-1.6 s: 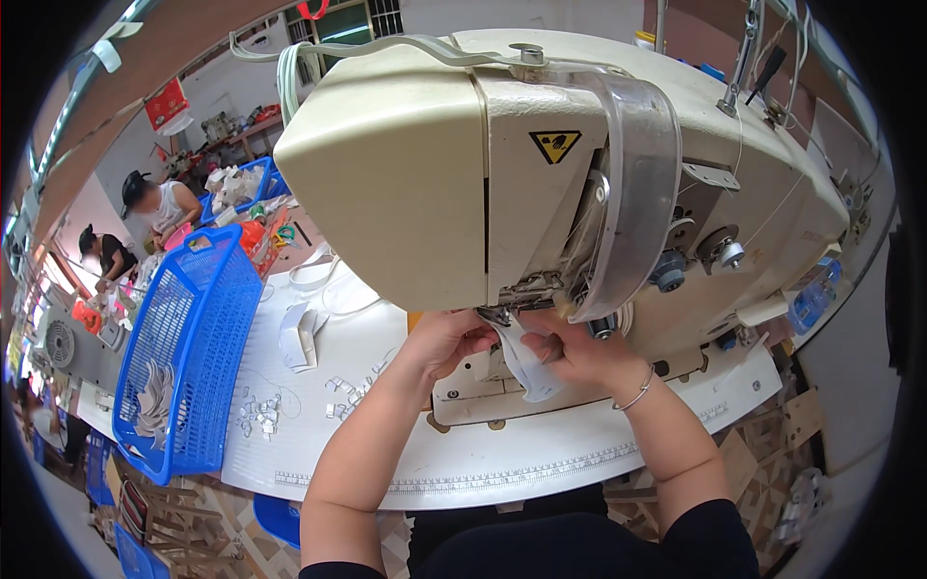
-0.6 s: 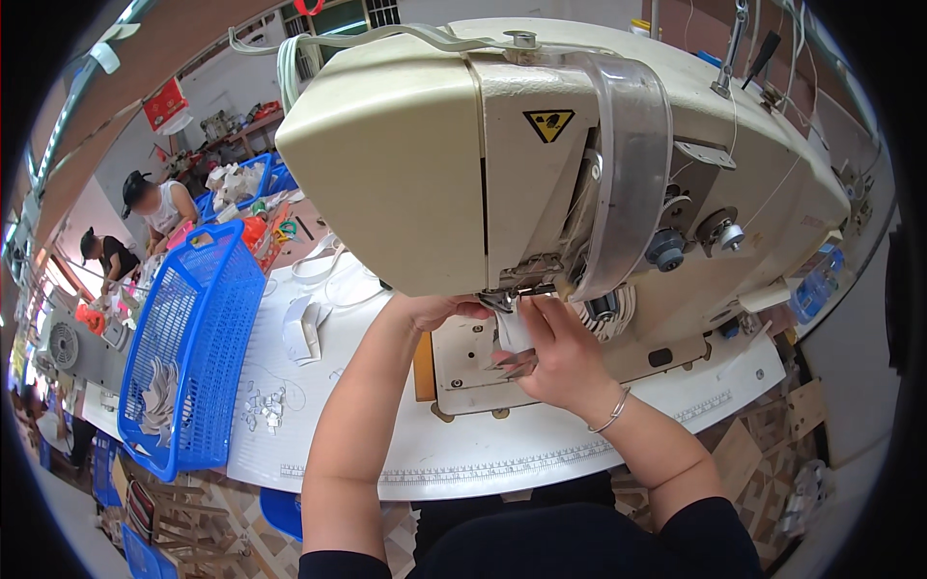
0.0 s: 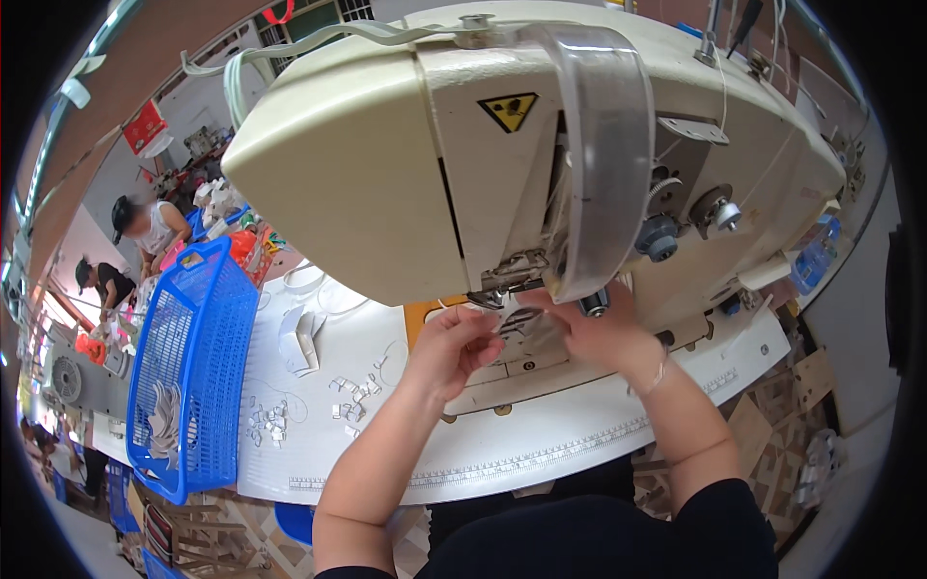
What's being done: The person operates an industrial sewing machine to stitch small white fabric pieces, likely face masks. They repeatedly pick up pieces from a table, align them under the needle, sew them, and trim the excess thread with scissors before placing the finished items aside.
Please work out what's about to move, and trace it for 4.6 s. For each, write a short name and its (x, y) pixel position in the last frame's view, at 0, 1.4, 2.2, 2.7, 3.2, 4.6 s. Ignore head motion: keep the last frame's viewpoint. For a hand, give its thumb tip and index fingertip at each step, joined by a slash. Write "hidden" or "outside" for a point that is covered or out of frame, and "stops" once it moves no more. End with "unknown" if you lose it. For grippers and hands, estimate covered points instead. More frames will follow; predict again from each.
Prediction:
white fabric piece: (504, 305) (500, 306) (480, 310) (475, 314) (491, 342) (525, 343)
thread snips: (524, 320) (549, 334) (533, 333) (523, 325) (543, 327) (553, 331)
left hand: (485, 316)/(484, 317) (479, 293)/(481, 281) (487, 309)/(486, 300) (441, 293)/(445, 293) (485, 317)/(480, 311) (506, 341)/(488, 319)
right hand: (554, 325)/(528, 298) (557, 328)/(543, 309) (532, 332)/(515, 306) (525, 331)/(515, 305) (529, 335)/(519, 305) (540, 328)/(521, 305)

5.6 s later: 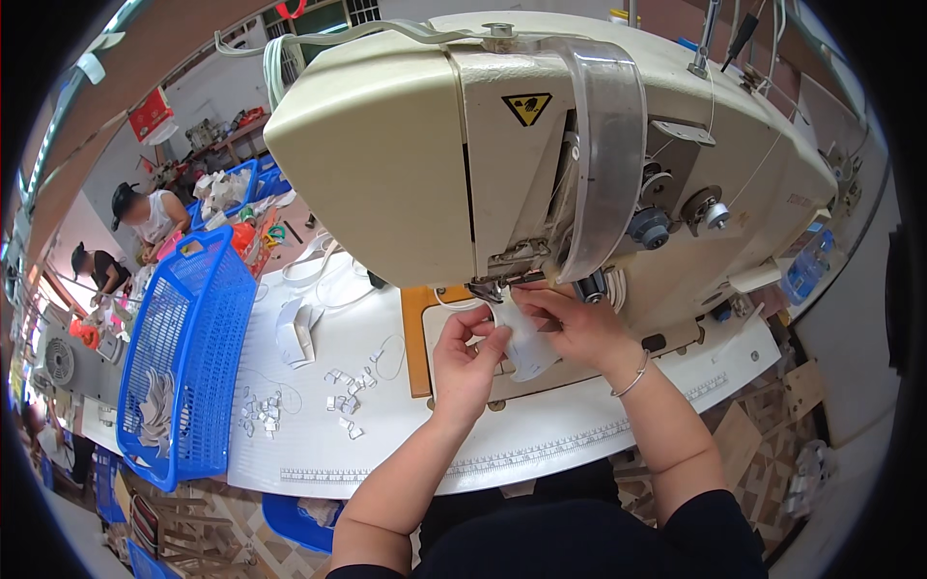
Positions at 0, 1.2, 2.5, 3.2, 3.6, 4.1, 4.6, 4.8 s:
white fabric piece: (523, 339) (468, 398) (401, 390) (406, 388) (407, 392) (281, 317) (302, 319) (297, 330)
thread snips: (547, 324) (510, 376) (469, 396) (473, 397) (491, 375) (581, 364) (604, 290) (550, 305)
left hand: (505, 331)/(487, 311) (454, 396)/(457, 375) (441, 422)/(452, 411) (444, 422)/(454, 412) (441, 424)/(456, 415) (263, 299)/(266, 303) (309, 304)/(285, 291) (354, 331)/(334, 309)
right hand: (536, 320)/(518, 294) (513, 390)/(506, 348) (488, 409)/(489, 392) (488, 407)/(489, 390) (499, 380)/(500, 365) (573, 365)/(576, 349) (580, 297)/(592, 288) (550, 313)/(561, 306)

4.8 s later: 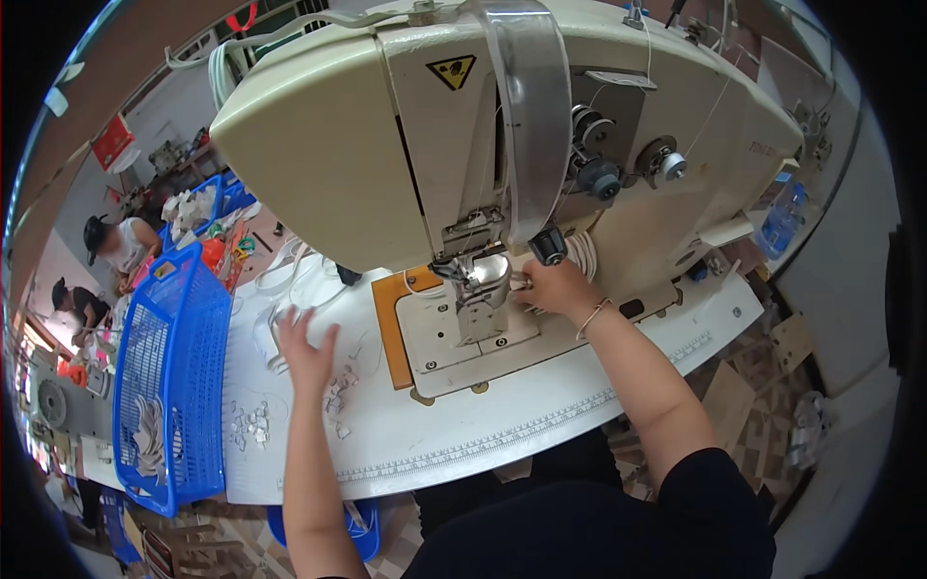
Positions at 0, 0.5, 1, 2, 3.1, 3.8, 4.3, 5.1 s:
white fabric piece: hidden (579, 249) (549, 367) (508, 408) (508, 408) (477, 399) (494, 362) (471, 383)
thread snips: (523, 282) (628, 246) (600, 338) hidden (587, 346) (476, 384) (517, 353) (491, 366)
stack of beige fabric pieces: (574, 261) (574, 261) (574, 261) (557, 262) (575, 298) (586, 296) stops
small white tab with metal ring: hidden hidden hidden hidden hidden hidden (358, 352) (442, 393)
left hand: (331, 331)/(309, 311) (512, 396)/(511, 371) (538, 407)/(529, 372) (570, 263)/(517, 256) (555, 339)/(547, 332) (345, 381)/(344, 374) (359, 353)/(354, 350) (432, 397)/(419, 377)
right hand: (524, 290)/(534, 282) (598, 237)/(598, 235) (574, 343)/(568, 332) (564, 278)/(583, 262) (587, 337)/(583, 328) (477, 419)/(488, 392) (493, 360)/(477, 352) (477, 395)/(456, 381)

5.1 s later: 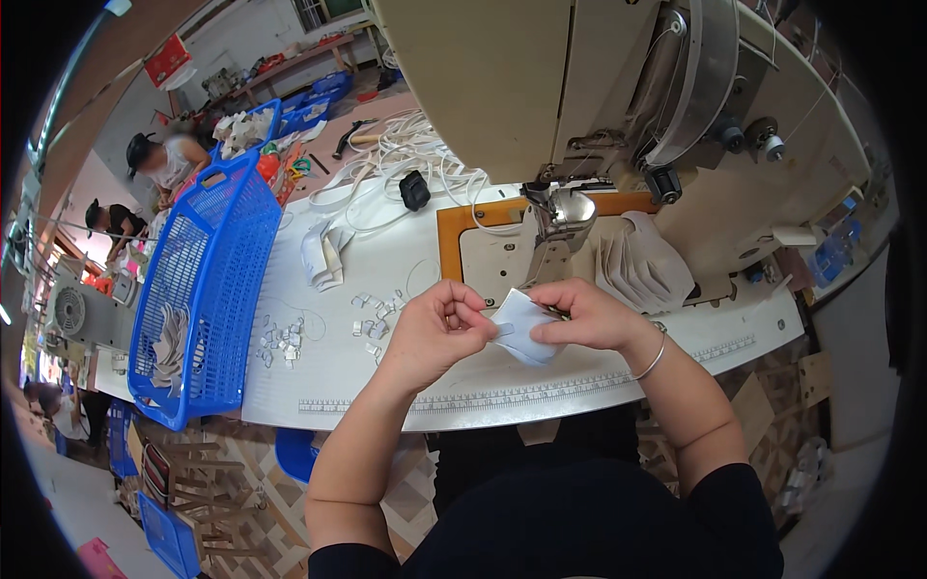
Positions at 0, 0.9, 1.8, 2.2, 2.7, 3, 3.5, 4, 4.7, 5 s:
white fabric piece: (524, 329) (546, 299) (559, 257) (559, 255) (560, 259) (559, 257) (558, 255) (555, 252) (552, 240) (550, 240)
thread snips: (556, 311) (590, 281) hidden hidden hidden hidden hidden hidden (556, 274) (560, 270)
small white tab with metal ring: (501, 330) (528, 290) (535, 226) hidden hidden hidden hidden hidden hidden hidden
left hand: (490, 332)/(480, 308) (519, 286)/(515, 286) (531, 217)/(540, 211) (528, 219)/(536, 208) (532, 212)/(538, 208) (532, 211)/(538, 205) (530, 209)/(534, 203) (530, 208)/(532, 195) stops
right hand: (537, 338)/(517, 320) (558, 305)/(561, 280) (561, 224)/(563, 201) (569, 238)/(569, 226) (569, 247)/(569, 237) (569, 245)/(567, 234) (570, 241)/(569, 230) (568, 244)/(563, 218) (551, 266)/(573, 214) (560, 261)/(574, 211)

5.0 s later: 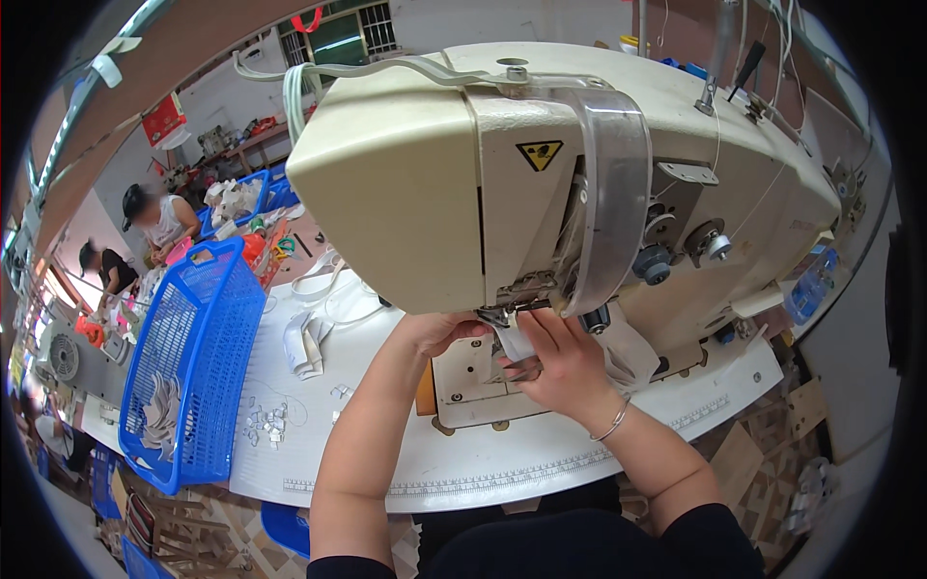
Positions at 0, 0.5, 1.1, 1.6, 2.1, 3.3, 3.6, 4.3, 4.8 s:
white fabric piece: (513, 337) (509, 323) (505, 321) (498, 319) (489, 337) (466, 336) stops
thread snips: (519, 371) hidden hidden hidden (809, 275) (648, 313) hidden hidden hidden
shiny metal bobbin cover: hidden hidden (529, 325) (533, 321) hidden (565, 323) hidden hidden hidden
left hand: (490, 310)/(493, 294) (501, 333)/(492, 343) (506, 333)/(495, 338) (490, 301)/(493, 287) (475, 304)/(476, 289) (496, 463)/(490, 444) (536, 484)/(537, 473) (536, 494)/(541, 485) (535, 496)/(540, 487)
right hand: (520, 360)/(530, 315) (552, 316)/(549, 305) (542, 309)/(540, 288) (560, 328)/(551, 311) (835, 238)/(825, 233) (622, 326)/(628, 300) (566, 338)/(559, 315) (558, 328)/(553, 309) (554, 330)/(539, 322)

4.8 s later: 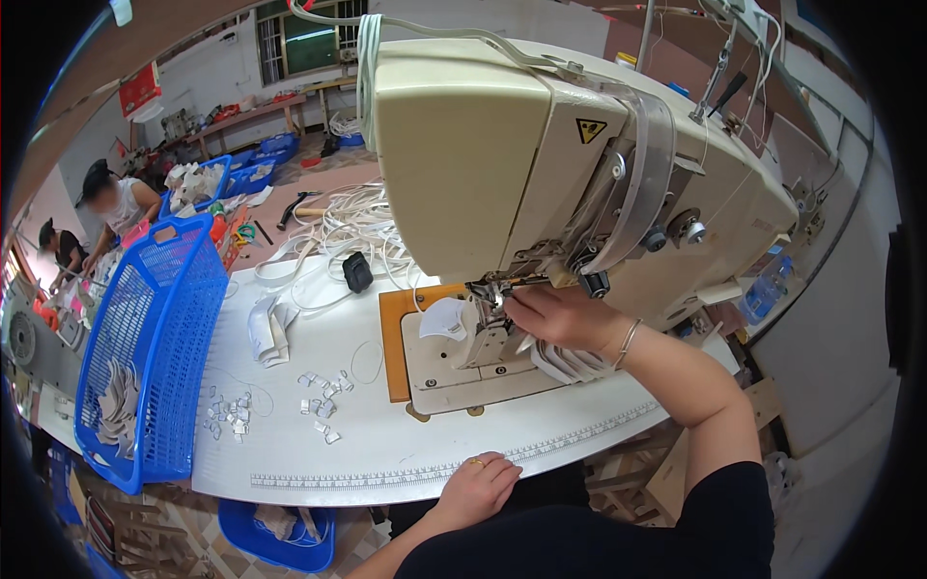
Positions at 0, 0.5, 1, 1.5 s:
left hand: (513, 481)/(518, 471) (512, 480)/(517, 471) (511, 471)/(512, 463) (508, 459)/(511, 451)
right hand: (530, 315)/(517, 306) (525, 321)/(517, 307) (522, 319)/(516, 312) (532, 308)/(540, 300)

